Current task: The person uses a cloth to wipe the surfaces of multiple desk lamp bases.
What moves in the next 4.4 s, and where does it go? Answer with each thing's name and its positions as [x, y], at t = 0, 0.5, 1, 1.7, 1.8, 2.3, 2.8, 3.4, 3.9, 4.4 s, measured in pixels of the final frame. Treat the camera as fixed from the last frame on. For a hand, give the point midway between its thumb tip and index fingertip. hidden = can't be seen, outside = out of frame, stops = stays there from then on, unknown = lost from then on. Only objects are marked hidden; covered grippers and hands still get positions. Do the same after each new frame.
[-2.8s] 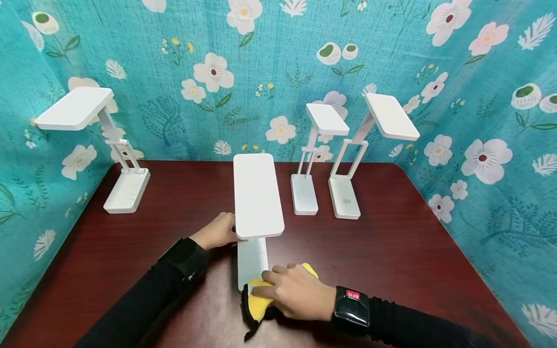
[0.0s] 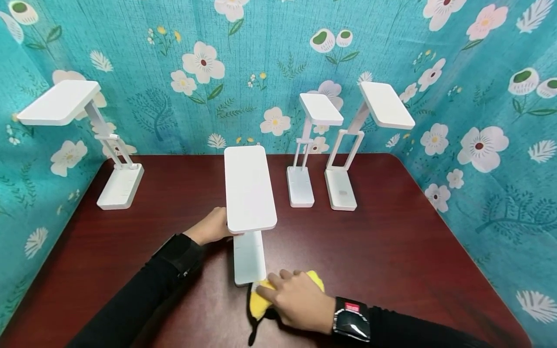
yellow and black cleaning cloth: [260, 302] [240, 306] [281, 298] [304, 294] [309, 290] [312, 293] [314, 297] [309, 300] stops
white desk lamp with slim rods: hidden hidden hidden [263, 139] [267, 133] [267, 127] stops
white desk lamp with wide head: [59, 103] [59, 103] [59, 103] [59, 103] [59, 103] [59, 103] [74, 120] [91, 138] [224, 199] [284, 208]
right hand: [267, 298] [254, 302] [288, 296] [302, 296] [306, 296] [309, 301] [314, 296] [315, 300] [314, 296] [309, 294]

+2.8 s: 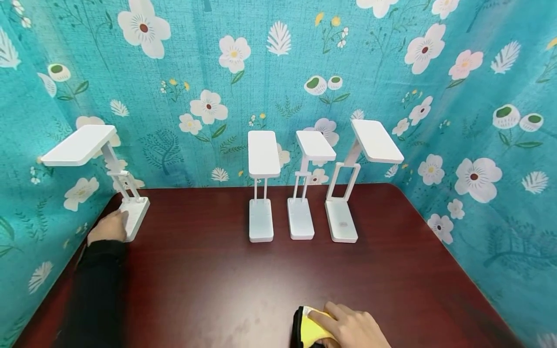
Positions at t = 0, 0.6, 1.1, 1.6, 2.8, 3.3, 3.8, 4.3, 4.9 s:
yellow and black cleaning cloth: [312, 329] [306, 333] [306, 330] [304, 329] [272, 290] [279, 336] [271, 283] [277, 328] [266, 311]
white desk lamp with wide head: [93, 158] [106, 173] [219, 230] [273, 237] stops
right hand: [312, 328] [312, 332] [311, 328] [307, 326] [275, 290] [280, 329] [275, 283] [278, 318] [271, 307]

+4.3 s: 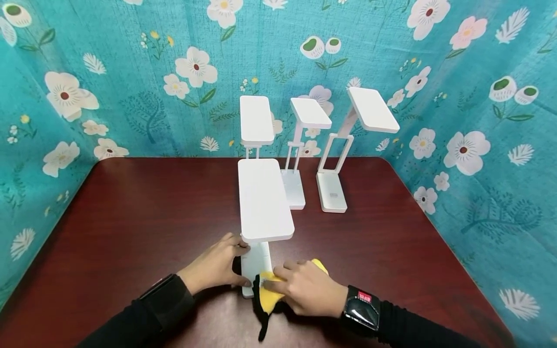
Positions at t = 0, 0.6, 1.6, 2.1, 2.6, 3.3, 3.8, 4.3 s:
yellow and black cleaning cloth: [269, 296] [258, 280] [275, 293] [288, 251] [282, 268] [277, 247] [286, 298] [245, 322]
right hand: [270, 286] [263, 276] [277, 286] [291, 249] [286, 266] [282, 235] [289, 292] [255, 315]

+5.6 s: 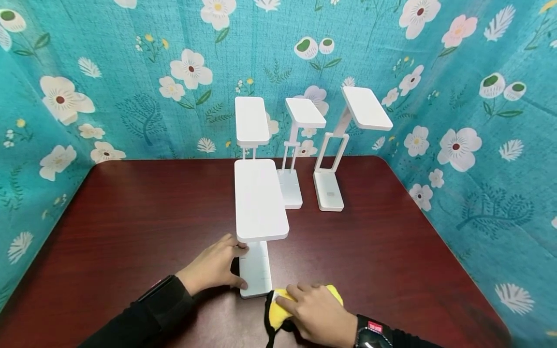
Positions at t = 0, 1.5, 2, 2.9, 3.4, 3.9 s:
yellow and black cleaning cloth: [278, 311] [248, 319] [281, 307] [279, 283] [286, 285] [311, 270]
white desk lamp with wide head: [260, 205] [260, 203] [261, 203] [261, 205] [244, 202] [174, 151]
left hand: [246, 269] [246, 269] [246, 268] [244, 268] [233, 265] [194, 227]
right hand: [282, 310] [260, 316] [287, 305] [280, 276] [290, 281] [312, 269]

